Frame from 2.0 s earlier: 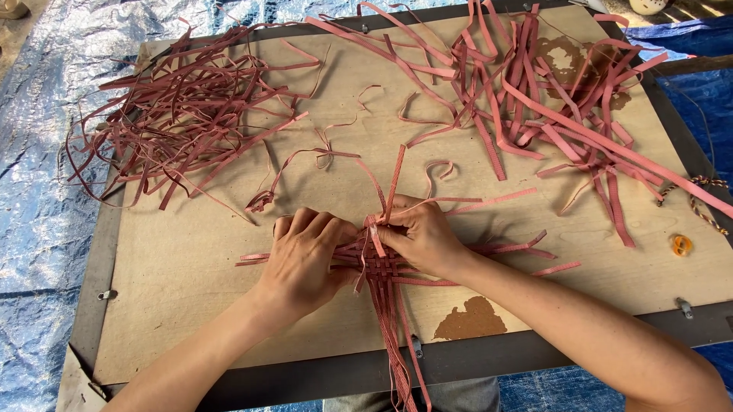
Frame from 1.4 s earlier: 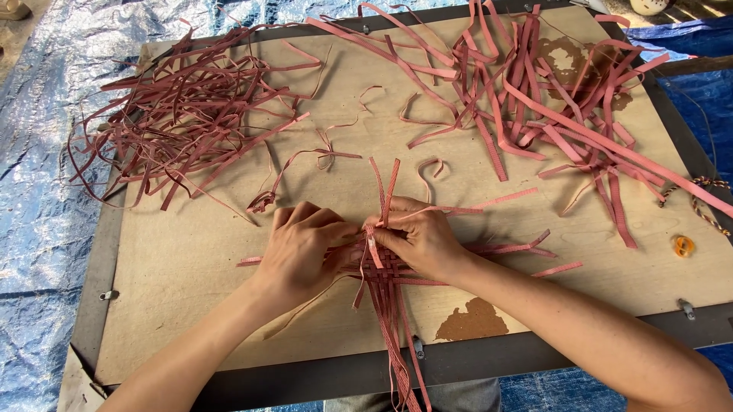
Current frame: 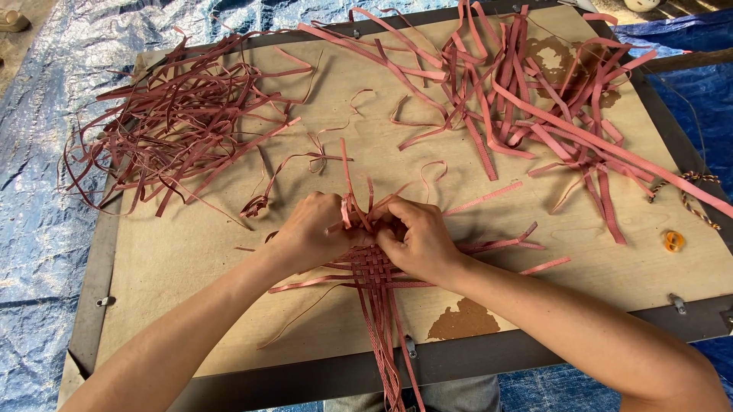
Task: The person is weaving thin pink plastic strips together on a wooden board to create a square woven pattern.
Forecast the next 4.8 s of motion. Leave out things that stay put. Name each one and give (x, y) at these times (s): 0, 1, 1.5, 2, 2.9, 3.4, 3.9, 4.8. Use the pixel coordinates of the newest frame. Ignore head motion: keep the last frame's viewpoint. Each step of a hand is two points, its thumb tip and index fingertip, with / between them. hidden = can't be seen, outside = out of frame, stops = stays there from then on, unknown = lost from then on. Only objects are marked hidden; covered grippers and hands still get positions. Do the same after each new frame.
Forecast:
woven piece of pink strips: (370, 261) (351, 227) (345, 213) (350, 229) (357, 238) stops
left hand: (370, 239)/(341, 243) (342, 203)/(330, 206) (328, 198)/(318, 204) (324, 220)/(325, 230) (331, 228)/(334, 225) (326, 226)/(333, 222) (325, 228)/(330, 222) (329, 234)/(332, 231)
right hand: (386, 228)/(370, 221) (392, 204)/(381, 193) (369, 210)/(378, 225) (369, 220)/(380, 224) (390, 253)/(388, 247) (382, 256)/(384, 250) (376, 240)/(377, 237) (377, 250)/(379, 240)

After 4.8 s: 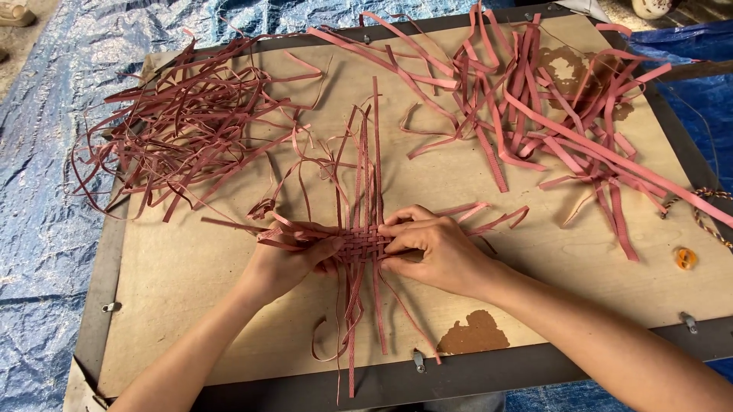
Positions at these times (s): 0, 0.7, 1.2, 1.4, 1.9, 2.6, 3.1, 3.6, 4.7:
left hand: (336, 245)/(339, 242) (336, 248)/(339, 246) (330, 258)/(335, 240) (333, 260)/(337, 238) (332, 258)/(337, 238) (339, 254)/(345, 241) (339, 252)/(339, 236) (336, 258)/(339, 239) (339, 261)/(338, 238)
right hand: (385, 262)/(387, 252) (382, 260)/(381, 254) (383, 261)/(387, 257) (384, 258)/(385, 255) (385, 258)/(393, 256) (380, 256)/(369, 237) (381, 260)/(373, 249) (386, 274)/(383, 262) (389, 277)/(378, 267)

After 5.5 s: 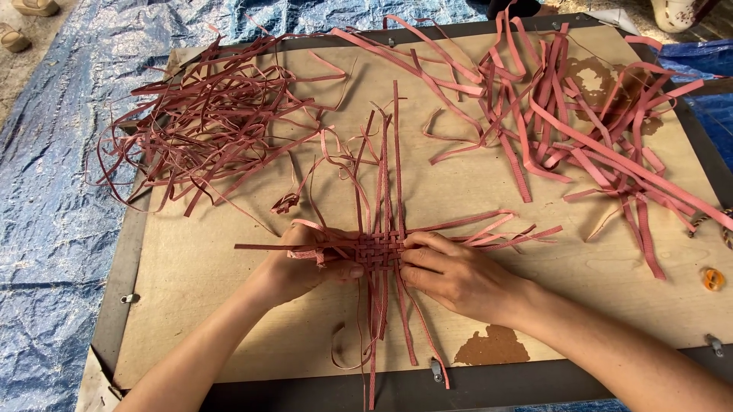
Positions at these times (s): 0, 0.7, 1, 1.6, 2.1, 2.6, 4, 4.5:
left hand: (361, 271)/(364, 253) (363, 270)/(365, 244) (366, 270)/(366, 238) (357, 287)/(364, 249) (363, 288)/(371, 240) (361, 286)/(366, 256) (361, 282)/(365, 264) (363, 281)/(365, 269)
right hand: (410, 279)/(400, 272) (409, 277)/(399, 274) (405, 283)/(392, 270) (402, 288)/(386, 277) (396, 303)/(382, 279) (401, 294)/(379, 280) (412, 295)/(383, 296) (411, 308)/(396, 304)

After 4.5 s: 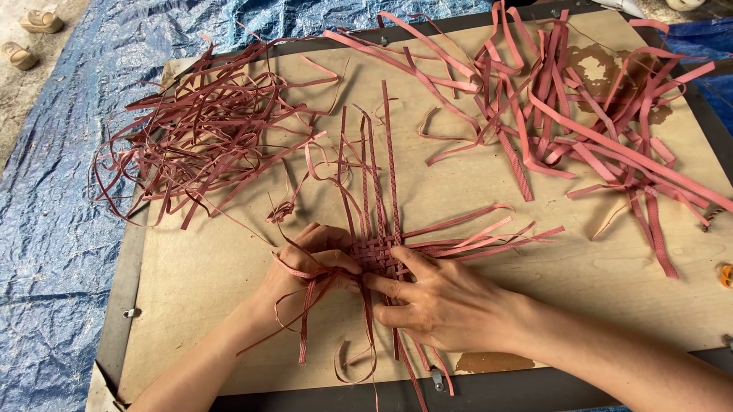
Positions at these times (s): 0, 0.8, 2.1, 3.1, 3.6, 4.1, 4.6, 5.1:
woven piece of pink strips: (377, 256) (375, 256) (364, 256) (365, 258) (360, 259) (358, 261) (359, 259) (370, 256)
left hand: (355, 288)/(356, 275) (356, 286)/(352, 274) (352, 285)/(353, 279) (234, 341)/(209, 338) (324, 284)/(331, 254) (332, 272)/(334, 242) (348, 276)/(349, 247) (351, 276)/(348, 249)
right hand: (406, 314)/(389, 311) (413, 320)/(389, 302) (368, 269)/(373, 273) (364, 274)/(362, 276) (375, 284)/(359, 276) (375, 301)/(367, 283) (407, 305)/(364, 273) (396, 268)/(395, 243)

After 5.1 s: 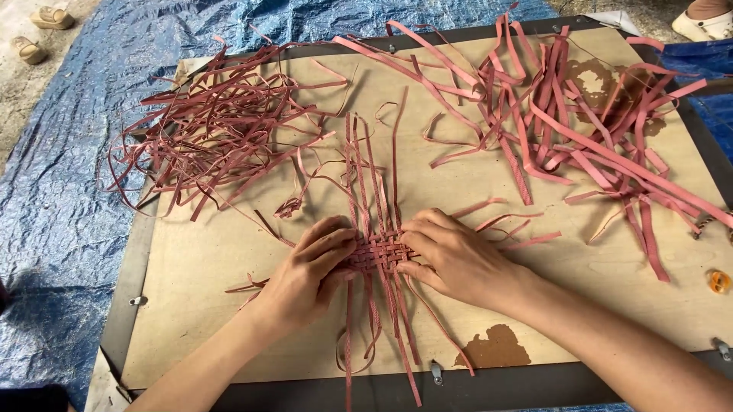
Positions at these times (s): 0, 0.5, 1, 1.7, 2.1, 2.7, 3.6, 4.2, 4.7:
left hand: (360, 270)/(358, 244) (364, 274)/(357, 245) (357, 274)/(356, 248) (365, 269)/(362, 264) (362, 269)/(365, 247) (363, 273)/(368, 239) (359, 274)/(366, 229) (346, 275)/(364, 246) (353, 279)/(360, 251)
right hand: (403, 265)/(401, 241) (405, 268)/(404, 254) (407, 266)/(404, 249) (404, 267)/(400, 249) (405, 261)/(414, 248) (408, 261)/(419, 250) (405, 266)/(400, 246) (402, 265)/(411, 257) (403, 266)/(410, 254)

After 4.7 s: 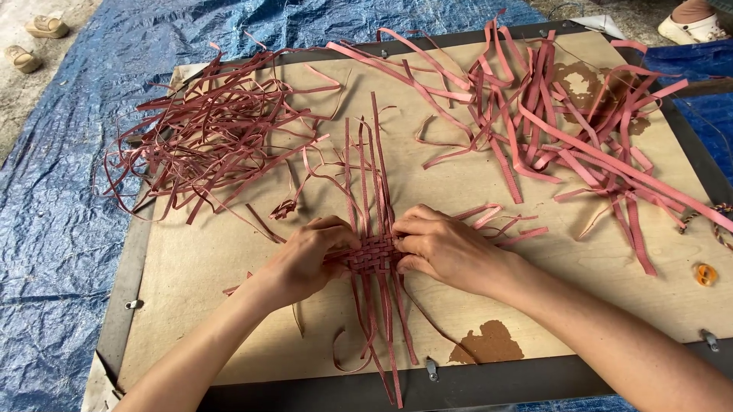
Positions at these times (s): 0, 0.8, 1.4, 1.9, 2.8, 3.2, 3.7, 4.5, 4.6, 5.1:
left hand: (347, 278)/(354, 250) (348, 278)/(345, 273) (354, 276)/(342, 274) (344, 284)/(337, 284) (354, 271)/(348, 270) (346, 257)/(345, 266) (354, 262)/(340, 271) (373, 268)/(383, 258) stops
right hand: (396, 264)/(402, 252) (398, 264)/(399, 259) (395, 254)/(410, 262) (389, 260)/(405, 261) (393, 259)/(406, 260) (391, 255)/(407, 256) (387, 257)/(404, 254) (403, 261)/(415, 264) (402, 265)/(412, 262) (416, 274)/(383, 286)

